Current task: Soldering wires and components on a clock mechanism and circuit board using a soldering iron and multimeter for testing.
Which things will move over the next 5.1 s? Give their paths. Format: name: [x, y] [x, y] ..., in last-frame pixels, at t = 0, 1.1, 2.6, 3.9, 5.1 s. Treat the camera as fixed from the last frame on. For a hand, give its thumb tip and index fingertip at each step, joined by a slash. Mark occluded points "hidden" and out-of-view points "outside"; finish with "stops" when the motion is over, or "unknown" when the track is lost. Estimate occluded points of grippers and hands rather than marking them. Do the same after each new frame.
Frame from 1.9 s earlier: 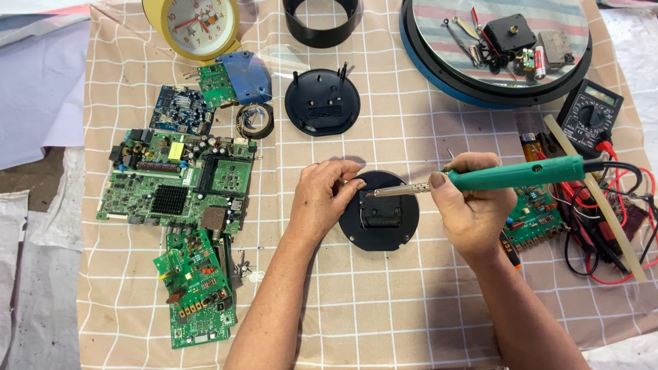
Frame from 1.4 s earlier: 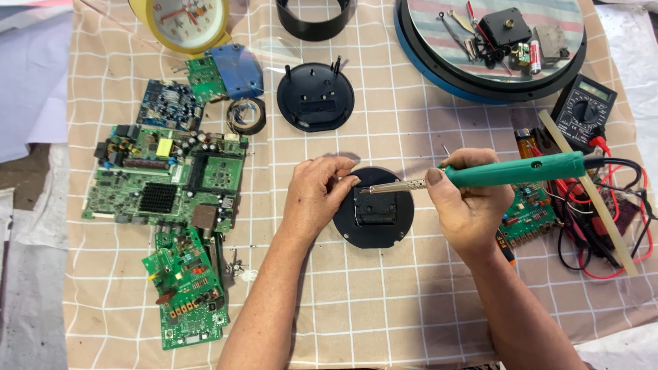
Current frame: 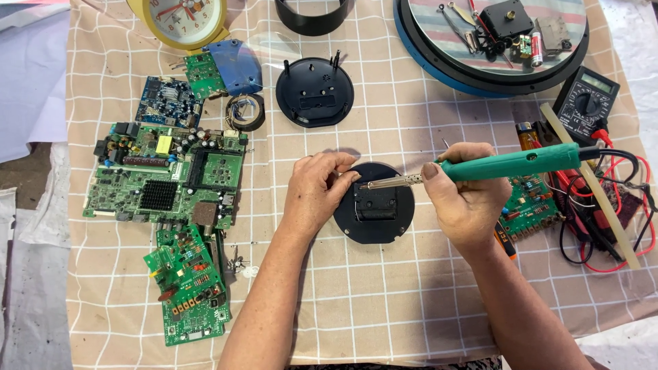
green-handled soldering iron: [480, 169] outside outside [647, 191] [509, 180]
right hand: [431, 161]/[444, 158] outside [655, 178]/outside outside/[654, 176] [457, 167]/[470, 168]

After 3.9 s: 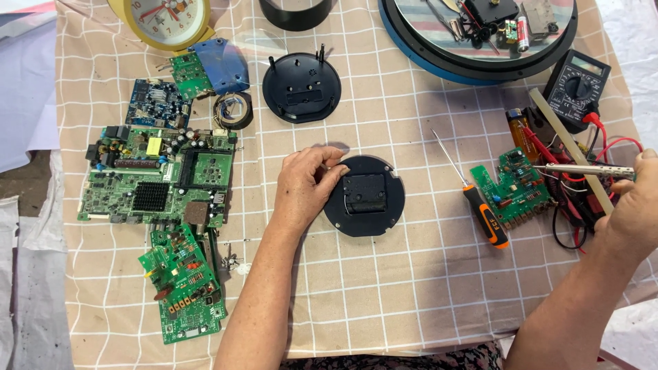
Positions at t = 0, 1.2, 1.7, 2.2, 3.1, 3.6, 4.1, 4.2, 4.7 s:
green-handled soldering iron: [633, 173] [483, 167] [476, 167] [470, 167] stops
right hand: [646, 158]/[640, 158] [432, 155]/[445, 156] [426, 158]/[440, 158] [422, 159]/[435, 159] [417, 159]/[430, 158] [417, 158]/[429, 156] [418, 156]/[431, 154] stops

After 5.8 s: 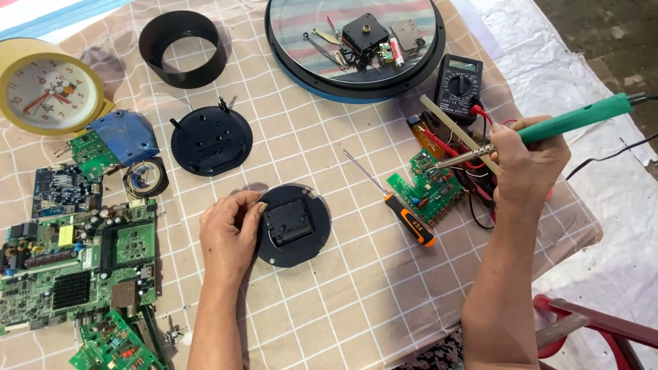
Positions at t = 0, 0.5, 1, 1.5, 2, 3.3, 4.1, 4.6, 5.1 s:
green-handled soldering iron: [535, 133] [533, 133] [532, 132] [537, 132] [536, 131] [507, 142] [413, 155] [408, 154] [407, 153]
left hand: [262, 205]/[259, 197] [261, 206]/[259, 198] [261, 206]/[258, 199] [261, 206]/[259, 199] [261, 206]/[259, 199] [265, 201]/[262, 193] [274, 197]/[268, 190] stops
right hand: [497, 127]/[507, 138] [496, 130]/[507, 140] [495, 129]/[507, 139] [496, 127]/[507, 138] [496, 127]/[507, 137] [526, 137]/[517, 169] [380, 160]/[387, 158] [375, 156]/[382, 157] [375, 155]/[382, 155]

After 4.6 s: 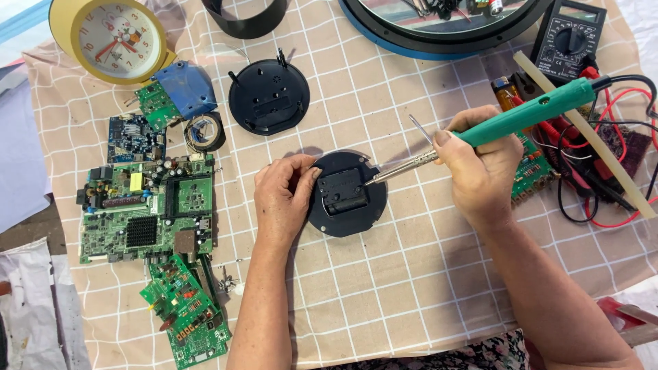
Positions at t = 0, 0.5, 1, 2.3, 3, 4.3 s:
green-handled soldering iron: [483, 133] [483, 131] [483, 133] [482, 130] outside outside
right hand: [441, 132]/[449, 133] [440, 131]/[449, 131] [437, 132]/[448, 133] [437, 130]/[448, 130] [651, 78]/outside [637, 75]/[649, 95]

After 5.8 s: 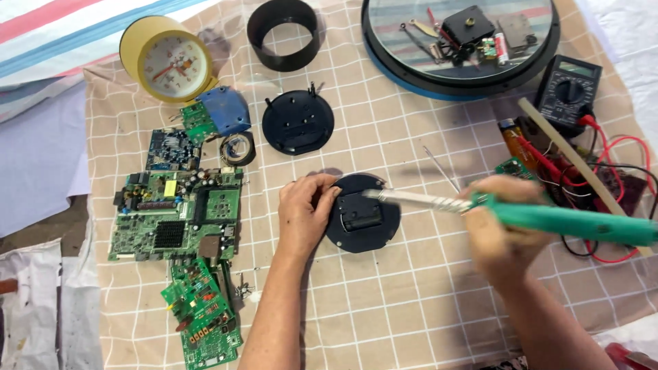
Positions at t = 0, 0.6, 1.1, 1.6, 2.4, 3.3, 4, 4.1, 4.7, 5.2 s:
green-handled soldering iron: [519, 215] [454, 232] [444, 227] [439, 229] [512, 211] outside [649, 146] [648, 146] [656, 148] [564, 176]
right hand: [477, 203]/[482, 189] [408, 225]/[423, 209] [403, 221]/[416, 205] [395, 224]/[409, 206] [481, 186]/[503, 177] [621, 136]/[620, 151] [601, 134]/[604, 154] [601, 135]/[603, 154] [615, 135]/[617, 154] [530, 173]/[526, 173]

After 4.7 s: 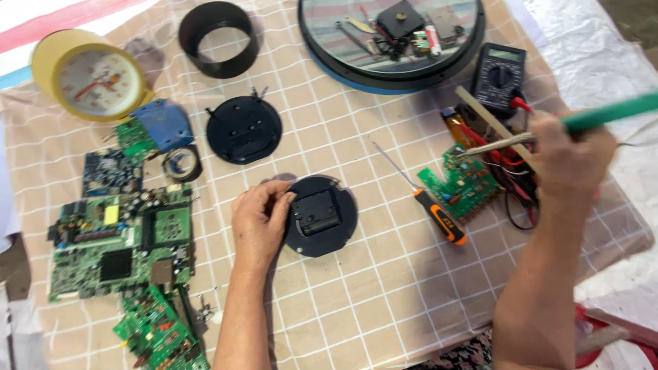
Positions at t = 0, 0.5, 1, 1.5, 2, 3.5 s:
green-handled soldering iron: [576, 121] [497, 156] [451, 168] [445, 174] [444, 178] [530, 188]
right hand: [541, 113]/[545, 130] [468, 157]/[465, 157] [413, 174]/[417, 172] [410, 177]/[412, 176] [417, 180]/[418, 173] [537, 208]/[522, 199]

